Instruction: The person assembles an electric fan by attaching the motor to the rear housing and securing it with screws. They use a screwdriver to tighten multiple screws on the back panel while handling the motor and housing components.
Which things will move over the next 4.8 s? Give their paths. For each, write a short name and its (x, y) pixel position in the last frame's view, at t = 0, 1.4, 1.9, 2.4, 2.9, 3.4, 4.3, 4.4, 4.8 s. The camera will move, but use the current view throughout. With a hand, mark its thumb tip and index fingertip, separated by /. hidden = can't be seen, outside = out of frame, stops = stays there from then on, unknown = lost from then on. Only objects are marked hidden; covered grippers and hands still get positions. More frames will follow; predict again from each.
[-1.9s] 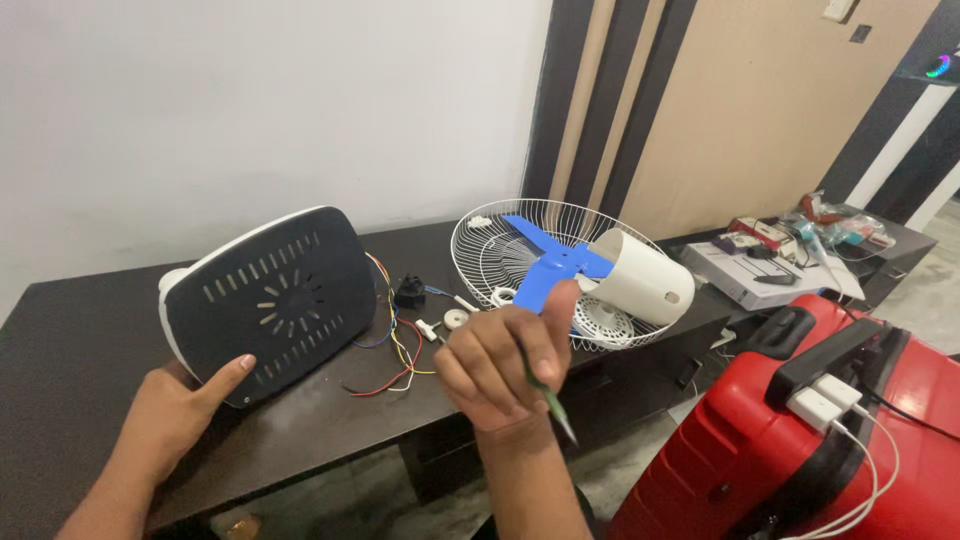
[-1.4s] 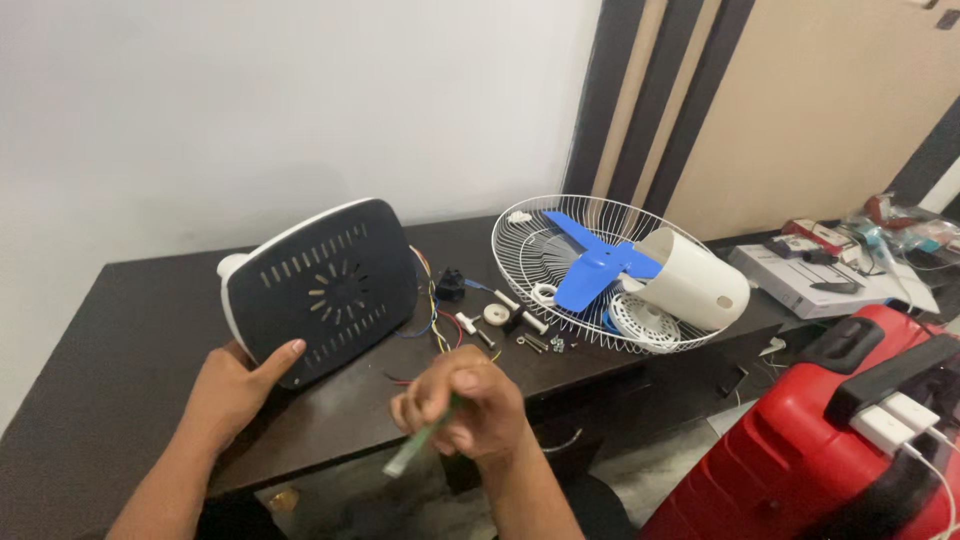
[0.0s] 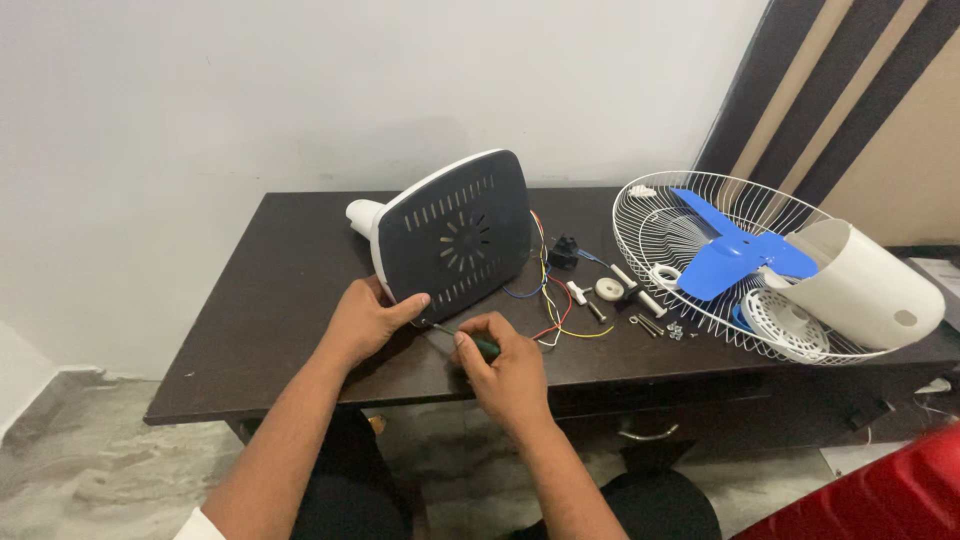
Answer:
green-handled screwdriver: (471, 341) (459, 341) (463, 342) (452, 337) (451, 343) (459, 342) (453, 346) (454, 340) (452, 333)
right hand: (459, 333)/(463, 330) (465, 327)/(465, 344) (451, 332)/(460, 339) (458, 322)/(459, 345) (449, 342)/(460, 344) (455, 343)/(463, 336) (447, 350)/(452, 336) (450, 350)/(453, 334) (447, 335)/(458, 333)

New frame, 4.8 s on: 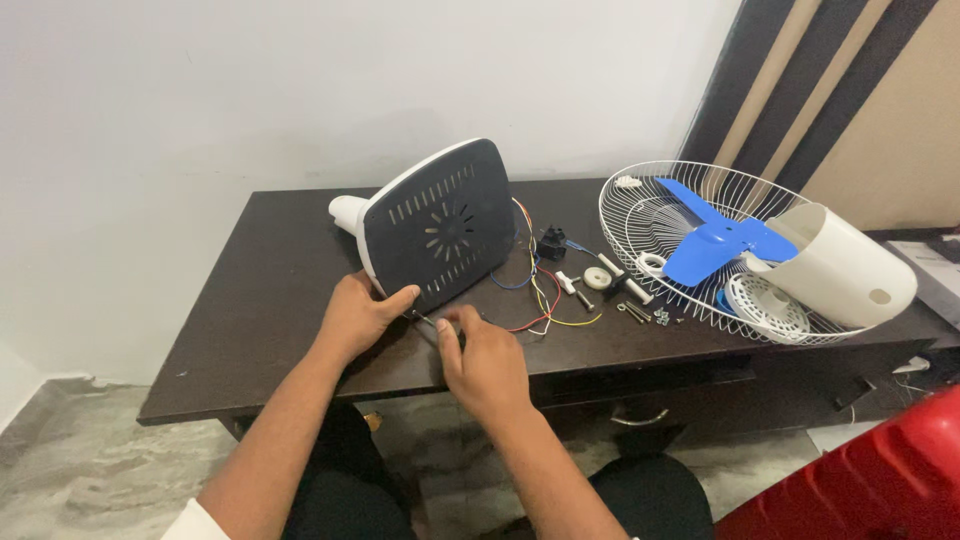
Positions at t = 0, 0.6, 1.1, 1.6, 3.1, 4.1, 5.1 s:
right hand: (436, 327)/(448, 326) (433, 340)/(435, 325) (449, 319)/(452, 321) (448, 319)/(451, 318) (435, 335)/(428, 328) (448, 312)/(445, 302) (449, 324)/(448, 323)

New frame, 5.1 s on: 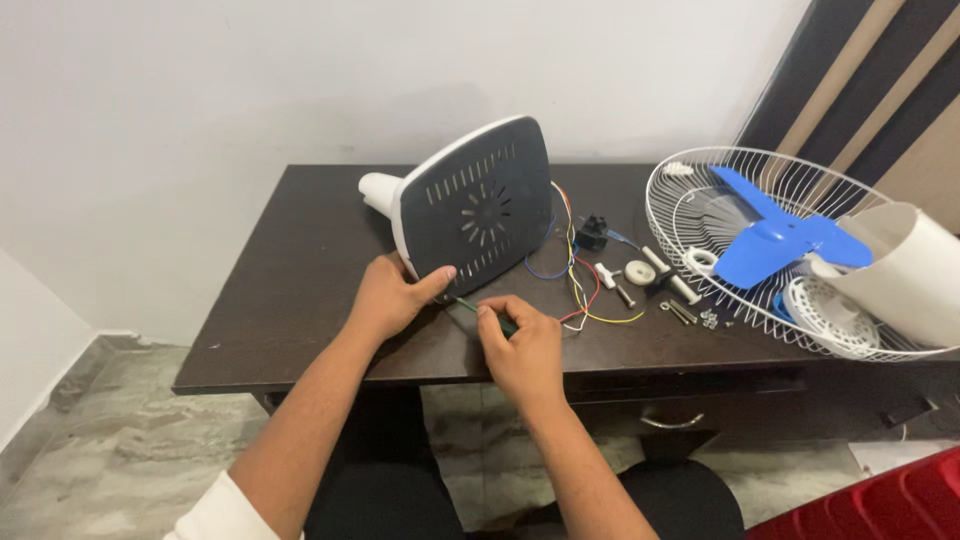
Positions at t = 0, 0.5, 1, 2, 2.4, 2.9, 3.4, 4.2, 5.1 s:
white fan base with black vented panel: (474, 208) (471, 209) (470, 205) (450, 180) (464, 192) (455, 187) stops
green-handled screwdriver: (490, 315) (483, 318) (482, 311) (464, 277) (467, 285) (465, 283) (469, 285) (466, 285) (445, 290)
left hand: (448, 273)/(433, 272) (448, 269)/(435, 263) (443, 270)/(431, 270) (429, 247)/(418, 253) (434, 256)/(419, 251) stops
right hand: (483, 307)/(482, 306) (478, 306)/(480, 304) (471, 309)/(475, 305) (463, 278)/(462, 281) (467, 283)/(466, 279) (468, 280)/(468, 275) (466, 286)/(466, 279) (468, 287)/(468, 281) (455, 299)/(451, 281)

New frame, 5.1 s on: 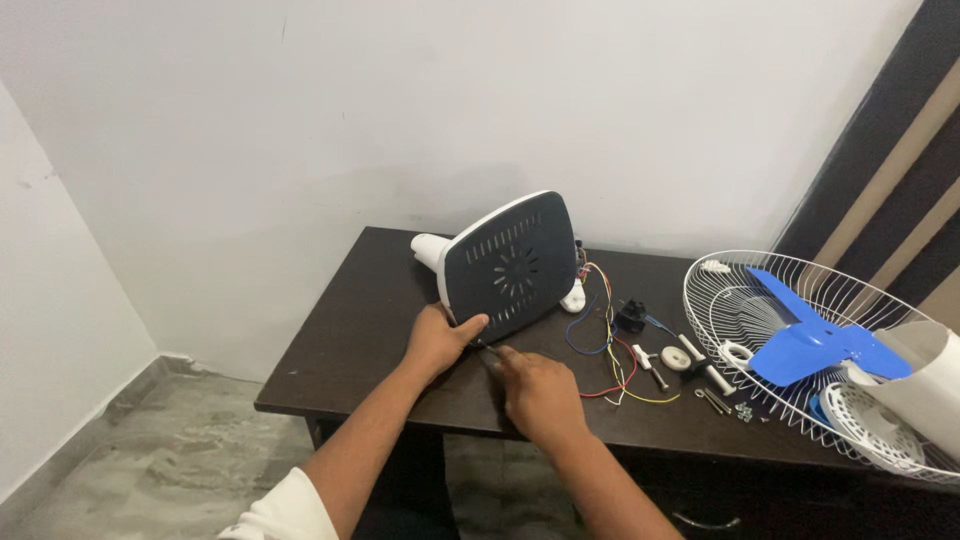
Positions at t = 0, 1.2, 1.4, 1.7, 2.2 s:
right hand: (503, 362)/(501, 346) (512, 383)/(494, 344) (499, 366)/(500, 348) (513, 349)/(494, 353) (513, 362)/(500, 345)

